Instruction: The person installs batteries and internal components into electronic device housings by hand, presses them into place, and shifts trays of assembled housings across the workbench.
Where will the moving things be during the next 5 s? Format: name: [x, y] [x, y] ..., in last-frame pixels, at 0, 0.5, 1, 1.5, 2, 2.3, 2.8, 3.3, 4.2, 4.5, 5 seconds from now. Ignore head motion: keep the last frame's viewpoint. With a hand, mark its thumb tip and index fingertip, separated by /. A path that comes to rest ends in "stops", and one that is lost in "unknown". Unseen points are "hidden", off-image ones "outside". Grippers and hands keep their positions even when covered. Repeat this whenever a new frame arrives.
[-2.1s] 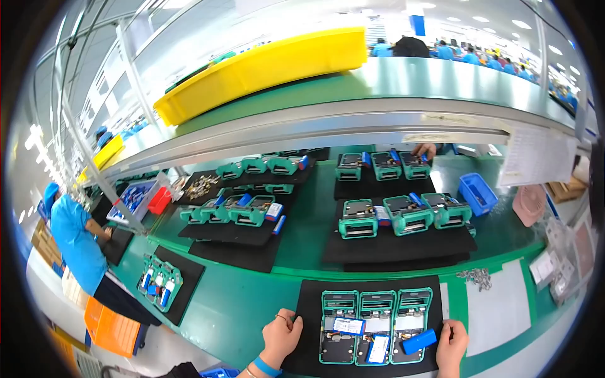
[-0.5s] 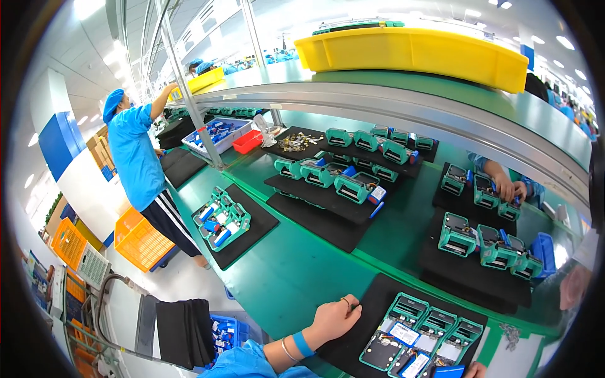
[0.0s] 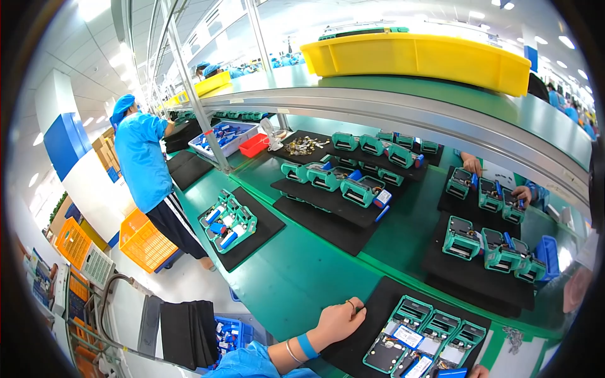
left hand: [364, 310]/[360, 308] [365, 311]/[360, 308] [356, 310]/[351, 308] [355, 310]/[352, 309] [357, 310]/[352, 309] [356, 310]/[351, 310] [355, 310]/[351, 308] [354, 310]/[351, 309] [348, 304]/[344, 305] stops

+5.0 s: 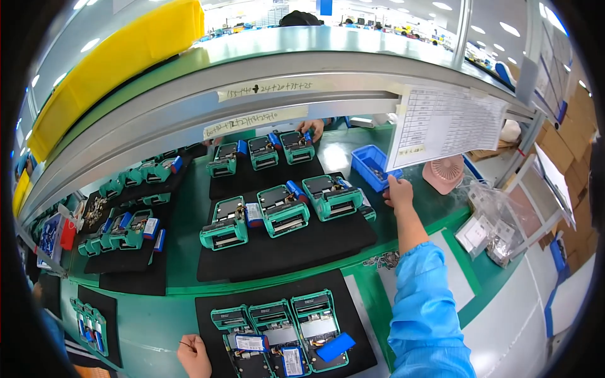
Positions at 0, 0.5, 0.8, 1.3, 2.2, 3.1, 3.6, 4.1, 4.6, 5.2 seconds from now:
small blue plastic bin: [375, 167] [420, 208] [429, 234] [418, 242] [426, 196] stops
pile of small metal clips: [384, 260] [384, 260] [384, 260] [384, 260] [384, 260] [390, 256] [399, 257] stops
left hand: [198, 337]/[199, 338] [198, 334]/[199, 340] [199, 331]/[200, 333] [214, 336]/[212, 333] [198, 333]/[197, 335] [197, 333]/[201, 335] [202, 334]/[204, 335] [201, 330]/[202, 330] [205, 334]/[200, 328] [260, 350]/[253, 333]
right hand: [389, 176]/[389, 186] [436, 214]/[443, 221] [442, 245]/[453, 247] [436, 264]/[438, 261] [425, 255]/[424, 253] [367, 282]/[368, 259] [400, 267]/[406, 248] [401, 264]/[402, 250] [405, 261]/[403, 251] [406, 267]/[406, 265]

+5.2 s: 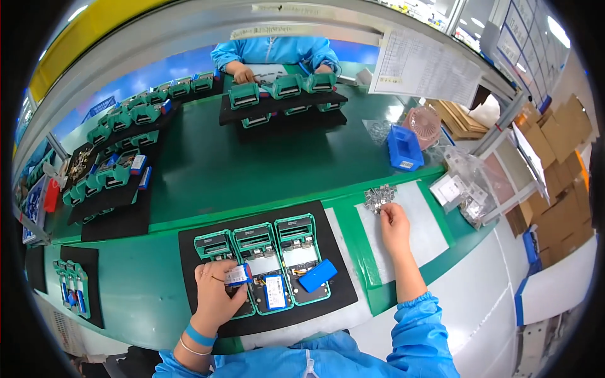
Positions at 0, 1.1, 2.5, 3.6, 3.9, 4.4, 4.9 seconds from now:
blue battery pack: [237, 275] [186, 296] stops
green device housing: [223, 271] [226, 275] [227, 276] [216, 285] [216, 287] [222, 284] [205, 275]
left hand: [241, 289]/[235, 268] [201, 262]/[195, 241] [207, 258]/[205, 238] [217, 262]/[207, 250] [218, 262]/[207, 251] [220, 265]/[207, 248] [189, 260]/[178, 234]
right hand: [383, 212]/[383, 210] [376, 216]/[373, 213] [369, 215]/[371, 214] [253, 288]/[239, 282] [248, 284]/[235, 275] [244, 273]/[239, 270] [368, 230]/[366, 225]

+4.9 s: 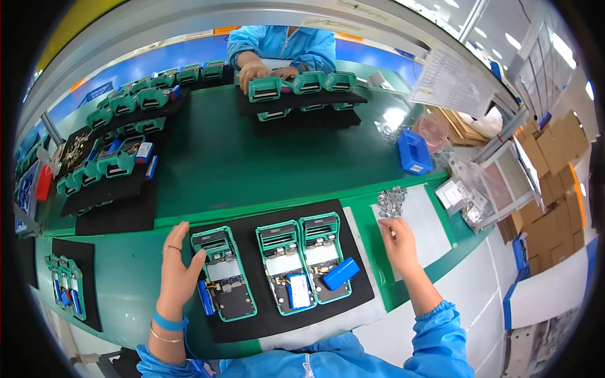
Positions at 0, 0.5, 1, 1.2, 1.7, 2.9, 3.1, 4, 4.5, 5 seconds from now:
blue battery pack: [298, 291] [283, 292] [268, 292] [260, 281] hidden hidden [259, 293] stops
blue battery pack: [340, 273] [340, 273] [340, 273] [340, 273] [340, 273] [340, 273] [340, 273] [318, 250] [319, 249] [334, 250]
left hand: [202, 257]/[191, 229] [316, 311]/[324, 280] [287, 317]/[275, 291] [301, 316]/[300, 284] [299, 315]/[296, 285] [293, 316]/[291, 287] [324, 314]/[322, 278] [315, 268]/[320, 251] [294, 264]/[314, 243] [339, 302]/[338, 264]
right hand: [383, 229]/[381, 225] [383, 219]/[382, 215] [387, 227]/[389, 228] [389, 225]/[390, 226] [336, 251]/[328, 245] [346, 237]/[345, 234] [391, 224]/[387, 218] [391, 231]/[391, 229] [389, 227]/[388, 226] [395, 222]/[395, 222]

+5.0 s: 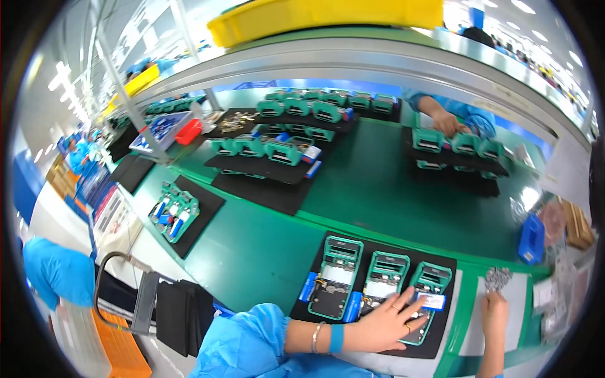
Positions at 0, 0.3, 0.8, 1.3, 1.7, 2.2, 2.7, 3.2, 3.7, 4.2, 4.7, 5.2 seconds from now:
blue battery pack: [430, 301] [444, 295] [450, 302] [404, 318] [408, 304] [408, 304] [408, 304] [408, 304] [408, 304] hidden hidden hidden
left hand: [404, 347]/[425, 315] [429, 342]/[440, 312] [440, 302]/[447, 289] [386, 322]/[410, 316] [406, 344]/[429, 326] stops
right hand: [488, 301]/[488, 301] [492, 299]/[492, 297] [490, 296]/[494, 292] [489, 297]/[489, 295] [467, 305]/[469, 301] [438, 311]/[440, 302] [441, 308]/[442, 299] [445, 303]/[447, 300] [449, 289]/[452, 288] stops

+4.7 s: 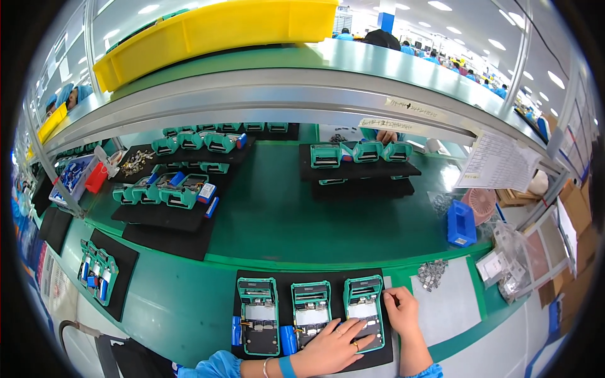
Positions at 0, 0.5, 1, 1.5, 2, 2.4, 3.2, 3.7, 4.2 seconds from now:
right hand: [387, 295]/[387, 294] [388, 295]/[387, 293] [446, 317]/[434, 298] unknown

